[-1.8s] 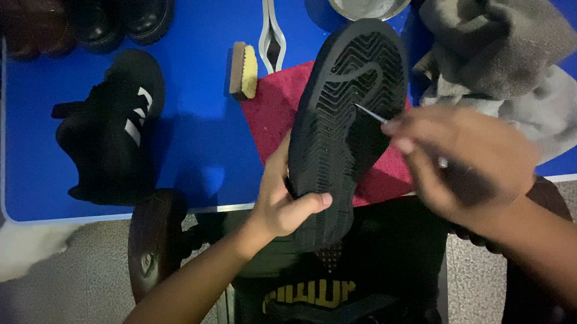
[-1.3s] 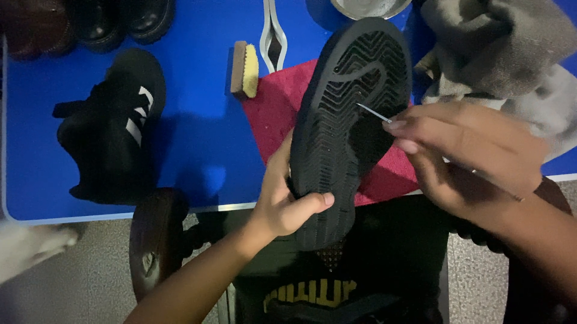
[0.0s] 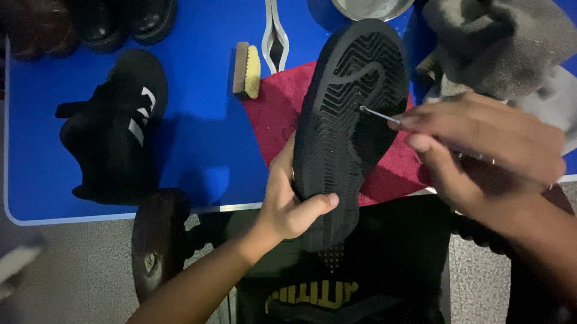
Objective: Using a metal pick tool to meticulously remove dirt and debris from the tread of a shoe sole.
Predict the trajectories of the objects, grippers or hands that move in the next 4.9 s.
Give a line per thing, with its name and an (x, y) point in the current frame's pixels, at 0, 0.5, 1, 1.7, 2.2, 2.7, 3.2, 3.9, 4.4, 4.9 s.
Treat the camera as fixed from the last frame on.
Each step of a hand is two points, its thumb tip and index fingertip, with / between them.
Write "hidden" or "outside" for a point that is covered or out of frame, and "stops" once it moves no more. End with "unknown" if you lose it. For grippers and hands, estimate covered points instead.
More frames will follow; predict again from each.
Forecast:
black sneaker with white stripes: (347, 131) (353, 134) (359, 138) (355, 134) (361, 139) (357, 138) (346, 133) (357, 137) stops
thin metal pick tool: (455, 148) (457, 164) (461, 166) (478, 101) (479, 102) (463, 157) (474, 161) (485, 119) (488, 113) (490, 97)
left hand: (332, 200)/(327, 133) (337, 205)/(336, 146) (344, 210)/(344, 169) (332, 203)/(337, 146) (336, 208)/(341, 149) (337, 206)/(339, 147) (330, 197)/(330, 149) (335, 207)/(337, 149) (336, 209)/(340, 146) (338, 210)/(343, 152)
right hand: (407, 141)/(408, 130) (411, 146)/(407, 138) (409, 153)/(401, 137) (452, 99)/(440, 114) (443, 95)/(409, 115) (410, 145)/(410, 133) (436, 148)/(428, 128) (450, 105)/(433, 109) (460, 101)/(434, 115) (454, 89)/(422, 118)

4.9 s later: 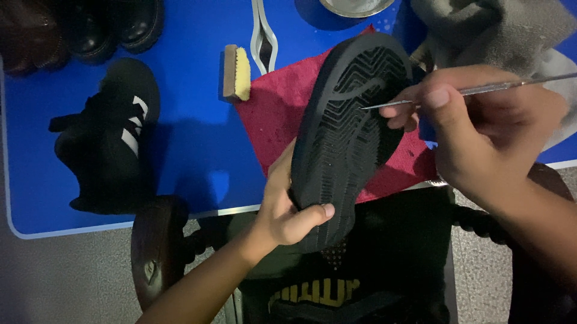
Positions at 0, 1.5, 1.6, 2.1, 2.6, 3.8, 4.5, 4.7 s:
black sneaker with white stripes: (346, 139) (301, 112) (295, 109) (310, 113) (335, 130) (328, 136) stops
thin metal pick tool: (469, 92) (440, 145) (429, 150) (429, 170) (442, 165) (467, 118) (443, 145) (446, 143)
left hand: (328, 211)/(331, 152) (292, 193)/(271, 129) (290, 190)/(266, 137) (300, 194)/(281, 133) (313, 209)/(316, 140) (288, 205)/(308, 139) (297, 198)/(313, 136) (295, 198)/(311, 143)
right hand: (430, 85)/(404, 115) (421, 125)/(410, 114) (410, 134)/(394, 120) (399, 151)/(397, 143) (405, 150)/(395, 141) (413, 117)/(399, 105) (410, 117)/(397, 123) (405, 119)/(396, 136)

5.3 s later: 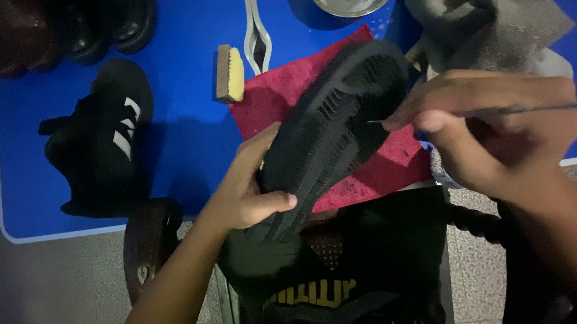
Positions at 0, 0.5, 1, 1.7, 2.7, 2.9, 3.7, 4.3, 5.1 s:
black sneaker with white stripes: (326, 140) (328, 133) (342, 140) (345, 145) (290, 119) (292, 117) (310, 132) (348, 105) (350, 184)
thin metal pick tool: (476, 113) (449, 162) (413, 187) (476, 150) (360, 197) (368, 195) (389, 140) (429, 133) (436, 209)
left hand: (293, 206)/(303, 148) (295, 204)/(305, 140) (311, 215)/(317, 162) (319, 220)/(325, 161) (290, 187)/(265, 123) (292, 187)/(267, 129) (305, 183)/(293, 125) (236, 112)/(225, 110) (320, 251)/(312, 171)
right hand: (419, 115)/(408, 108) (396, 152)/(388, 133) (375, 159)/(382, 150) (432, 129)/(396, 135) (327, 206)/(314, 185) (329, 203)/(319, 187) (342, 148)/(367, 123) (371, 151)/(416, 99) (379, 230)/(409, 121)

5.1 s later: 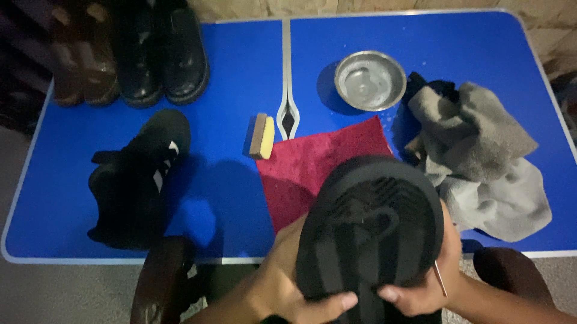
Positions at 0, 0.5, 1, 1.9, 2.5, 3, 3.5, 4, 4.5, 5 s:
black sneaker with white stripes: (370, 241) (354, 219) (357, 220) (359, 221) (344, 208) (314, 205) (304, 207) (332, 210) (340, 214) (343, 215)
thin metal pick tool: (438, 273) (485, 207) (441, 251) (449, 241) (462, 201) (402, 188) (408, 164) (391, 238) (391, 232) (406, 223)
left hand: (347, 295)/(345, 226) (347, 265)/(341, 213) (349, 268)/(340, 213) (353, 265)/(342, 214) (339, 248)/(331, 202) (303, 219)/(306, 185) (285, 197)/(292, 167) (327, 229)/(324, 200) (337, 240)/(333, 193) (340, 244)/(335, 198)
right hand: (389, 286)/(416, 197) (557, 308)/(461, 233) (409, 249)/(415, 230) (412, 239)/(409, 228) (444, 196)/(438, 191) (365, 189)/(364, 181) (407, 150)/(390, 163) (371, 235)/(366, 227) (367, 231)/(366, 223) (376, 221)/(375, 212)

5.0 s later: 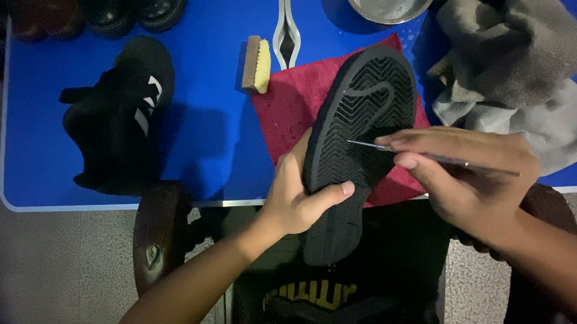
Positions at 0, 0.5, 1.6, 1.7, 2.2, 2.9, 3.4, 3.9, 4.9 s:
black sneaker with white stripes: (353, 153) (358, 155) (348, 152) (331, 137) (285, 109) (220, 78) (314, 114) (347, 142) (345, 143)
thin metal pick tool: (435, 157) (437, 165) (460, 132) (448, 64) (435, 91) (446, 69) (457, 50) (389, 123) (398, 113)
red cloth: (339, 129) (339, 129) (339, 129) (339, 129) (339, 129) (334, 126) (329, 123) stops
left hand: (349, 186)/(344, 133) (353, 190)/(345, 136) (346, 179)/(338, 137) (328, 163)/(318, 128) (277, 135)/(273, 103) (179, 91)/(194, 80) (304, 118)/(304, 83) (347, 150)/(353, 113) (348, 152)/(354, 115)
right hand: (396, 156)/(394, 146) (401, 159)/(391, 154) (453, 132)/(448, 138) (469, 51)/(453, 83) (396, 80)/(386, 77) (273, 109)/(266, 83) (452, 40)/(418, 39) (365, 127)/(364, 122) (381, 116)/(367, 120)

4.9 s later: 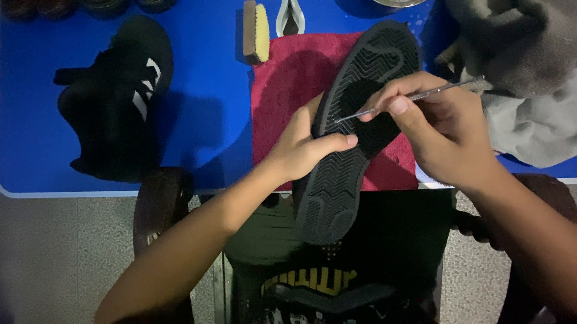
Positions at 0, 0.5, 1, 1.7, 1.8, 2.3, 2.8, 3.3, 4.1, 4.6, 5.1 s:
thin metal pick tool: (408, 99) (405, 120) (413, 98) (409, 94) (408, 89) (394, 77) (417, 89) (407, 95) (404, 95) (405, 94) (411, 99)
left hand: (353, 140)/(360, 102) (350, 137)/(353, 105) (353, 141)/(358, 103) (354, 144)/(358, 108) (356, 145)/(361, 106) (357, 147)/(359, 114) (355, 144)/(359, 105) (356, 147)/(358, 114) (354, 144)/(356, 111) stops
right hand: (391, 102)/(375, 107) (388, 125)/(369, 128) (392, 102)/(374, 104) (385, 98)/(366, 102) (383, 93)/(365, 100) (370, 85)/(359, 106) (395, 92)/(375, 102) (385, 97)/(366, 112) (385, 99)/(364, 112) (381, 99)/(361, 109) (391, 103)/(376, 117)

